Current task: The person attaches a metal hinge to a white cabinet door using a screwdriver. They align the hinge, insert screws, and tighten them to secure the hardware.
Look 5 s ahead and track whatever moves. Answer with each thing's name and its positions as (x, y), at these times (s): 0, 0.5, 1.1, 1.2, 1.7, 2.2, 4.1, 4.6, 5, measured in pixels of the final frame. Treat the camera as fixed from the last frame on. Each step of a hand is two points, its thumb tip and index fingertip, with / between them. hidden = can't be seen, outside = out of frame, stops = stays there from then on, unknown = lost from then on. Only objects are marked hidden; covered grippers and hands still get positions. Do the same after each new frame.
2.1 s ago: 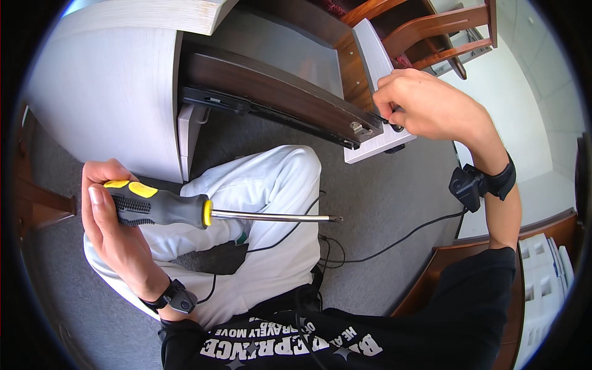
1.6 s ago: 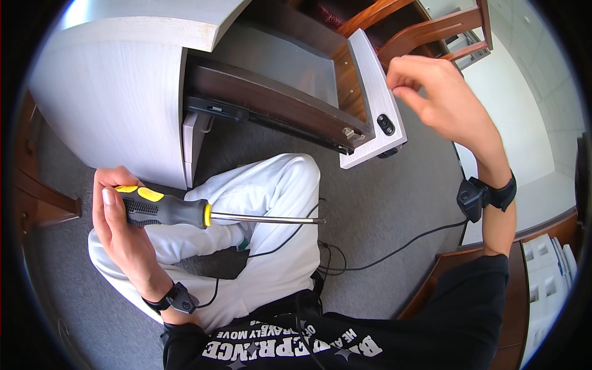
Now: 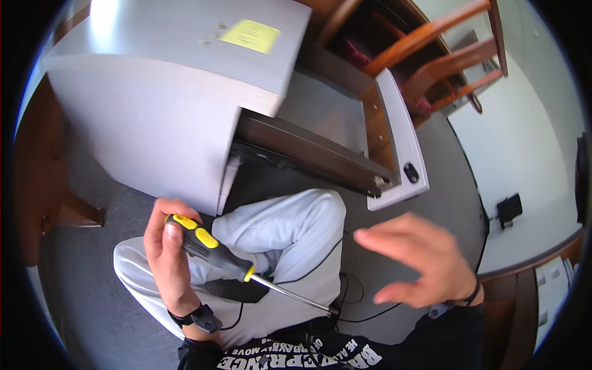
yellow and gray screwdriver: (242, 269) (378, 249) (354, 260) (351, 260) (351, 252) stops
black oval lock plate: (411, 172) (411, 172) (411, 172) (411, 172) (411, 172) (411, 172) (397, 176) (403, 179) (407, 179)
lock cylinder with black keys: (415, 193) (415, 193) (415, 193) (415, 193) (415, 193) (415, 193) (408, 191) (422, 193) (427, 191)
left hand: (176, 223)/(190, 217) (359, 271)/(365, 253) (349, 157)/(357, 148) (343, 161)/(350, 153) (346, 148)/(353, 144) (401, 182)/(392, 164) (393, 197)/(390, 161) (394, 194)/(404, 165) (398, 196)/(402, 163)
right hand: (369, 288)/(359, 226) (363, 271)/(358, 265) (350, 268)/(351, 264) (348, 271)/(349, 265) (359, 253)/(361, 244) (410, 192)/(420, 172) (405, 188)/(409, 176) (406, 192)/(415, 176) (414, 193)/(416, 173)

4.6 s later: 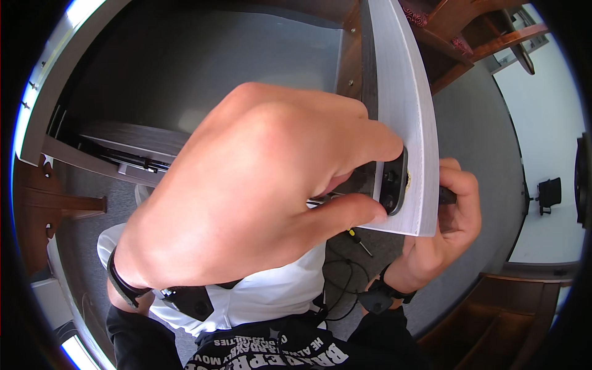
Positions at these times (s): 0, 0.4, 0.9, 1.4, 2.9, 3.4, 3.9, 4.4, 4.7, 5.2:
black oval lock plate: (393, 181) (405, 181) (418, 181) hidden (436, 187) (440, 190) (440, 191) (444, 194) stops
left hand: (358, 217)/(391, 150) (365, 224)/(386, 146) (368, 215)/(387, 144) (368, 217)/(393, 158) (274, 292)/(294, 282) (273, 297)/(290, 289) (263, 289)/(278, 281) (256, 282)/(271, 275) (250, 278)/(265, 270) (253, 277)/(265, 267)
right hand: (405, 200)/(426, 172) (419, 209)/(433, 164) (434, 216)/(437, 163) (420, 242)/(462, 139) (399, 208)/(427, 188) (408, 211)/(417, 184) (416, 215)/(414, 174) (419, 219)/(417, 182) (412, 218)/(425, 180) (410, 213)/(419, 162)

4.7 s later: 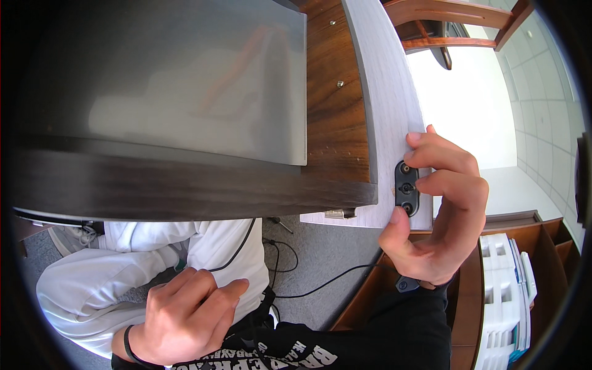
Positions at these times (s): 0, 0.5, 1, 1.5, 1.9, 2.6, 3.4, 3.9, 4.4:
black oval lock plate: (407, 189) (407, 187) (405, 186) (403, 186) (397, 181) (347, 178) (379, 175) (395, 180) (392, 181)
black L-shaped lock cam: hidden hidden hidden hidden hidden (326, 261) (310, 242) hidden hidden
lock cylinder with black keys: hidden hidden hidden hidden (426, 191) (381, 179) (409, 185) (426, 193) hidden
left hand: (223, 298)/(241, 286) (224, 296)/(238, 283) (228, 307)/(249, 294) (358, 260)/(388, 212) (351, 243)/(384, 194) (337, 200)/(347, 180) (354, 207)/(366, 164) (357, 207)/(386, 155) (331, 268)/(369, 136)
right hand: (393, 211)/(422, 188) (393, 207)/(418, 174) (392, 204)/(423, 175) (382, 199)/(418, 173) (408, 208)/(453, 156) (362, 184)/(389, 167) (399, 195)/(417, 152) (389, 204)/(413, 145) (387, 195)/(414, 159)

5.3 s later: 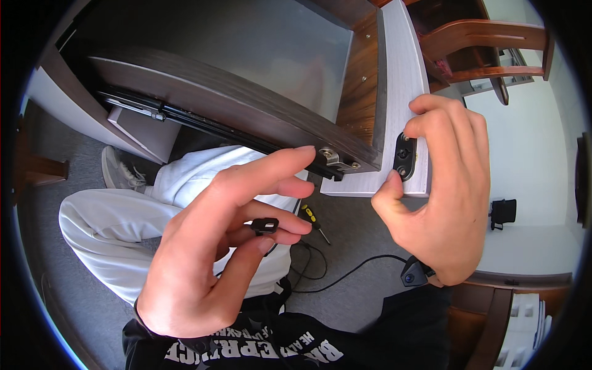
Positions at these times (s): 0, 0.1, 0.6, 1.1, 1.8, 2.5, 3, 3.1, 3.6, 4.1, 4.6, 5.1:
black oval lock plate: (404, 155) (406, 155) (410, 159) (409, 163) (409, 161) (416, 154) (410, 154) (407, 154) stops
black L-shaped lock cam: (263, 226) (251, 227) (206, 213) (201, 221) (211, 226) (235, 250) (241, 242) (252, 239) (390, 145) (397, 150) stops
left hand: (245, 251)/(285, 150) (238, 256)/(266, 152) (203, 235)/(209, 150) (197, 239)/(205, 177) (207, 241)/(195, 160) (242, 281)/(205, 149) (220, 249)/(224, 134) (222, 240)/(245, 135) (350, 155)/(380, 120) (365, 148)/(379, 135) (384, 154)/(398, 136) (373, 142)/(387, 132)
right hand: (408, 177)/(417, 138) (410, 178)/(418, 137) (411, 186)/(427, 150) (402, 184)/(414, 159) (394, 184)/(420, 160) (416, 172)/(425, 145) (407, 168)/(422, 148) (404, 170)/(419, 148) (401, 168)/(417, 144) (398, 166)/(416, 141) (399, 167)/(414, 139) (398, 194)/(414, 148)

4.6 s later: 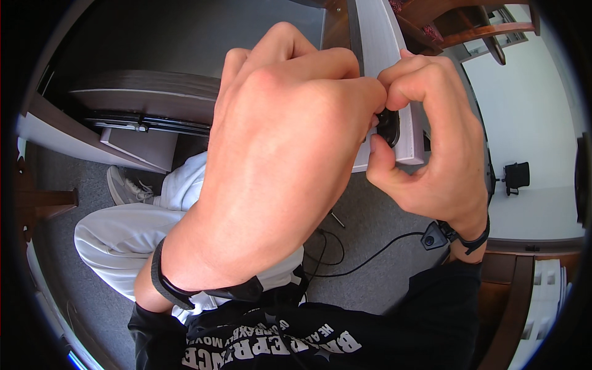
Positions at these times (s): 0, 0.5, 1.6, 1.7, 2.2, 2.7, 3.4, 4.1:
left hand: (362, 124)/(372, 103) (350, 114)/(362, 101) (362, 123)/(367, 112) (342, 126)/(349, 115) (344, 124)/(353, 105) (339, 121)/(352, 111) (334, 134)/(351, 112) (345, 136)/(348, 126)
right hand: (386, 137)/(391, 103) (388, 165)/(395, 112) (389, 171)/(387, 136) (390, 171)/(387, 138) (393, 169)/(388, 137) (405, 202)/(402, 108) (438, 50)/outside unknown

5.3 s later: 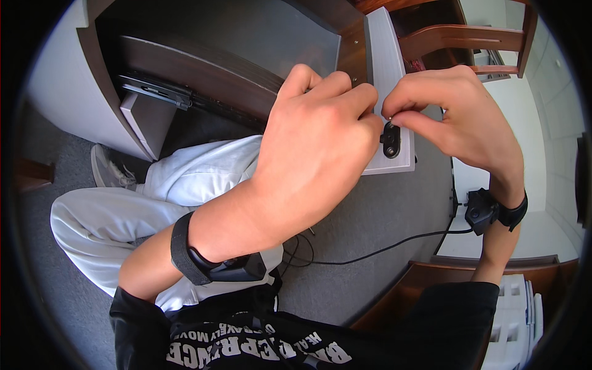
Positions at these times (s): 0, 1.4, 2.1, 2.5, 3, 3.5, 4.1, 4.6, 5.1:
black L-shaped lock cam: (384, 139) (384, 138) (382, 136) (381, 134) (380, 131) (381, 137) (391, 143) (393, 147) (396, 156)
short brass screw: (390, 121) hidden hidden hidden hidden hidden hidden (268, 113) (268, 113)
left hand: (354, 133)/(362, 130) (354, 131)/(360, 129) (353, 128)/(361, 126) (357, 124)/(361, 123) (347, 130)/(356, 129) (348, 138)/(366, 127) (356, 167)/(371, 137) (366, 175)/(376, 141) (364, 181)/(375, 148)
right hand: (403, 122)/(396, 114) (395, 131)/(397, 125) (397, 128)/(402, 118) (394, 127)/(404, 124) (393, 85)/(386, 81) (361, 81)/(352, 76) (341, 54)/(329, 47) (372, 68)/(357, 56) (386, 102)/(383, 95)

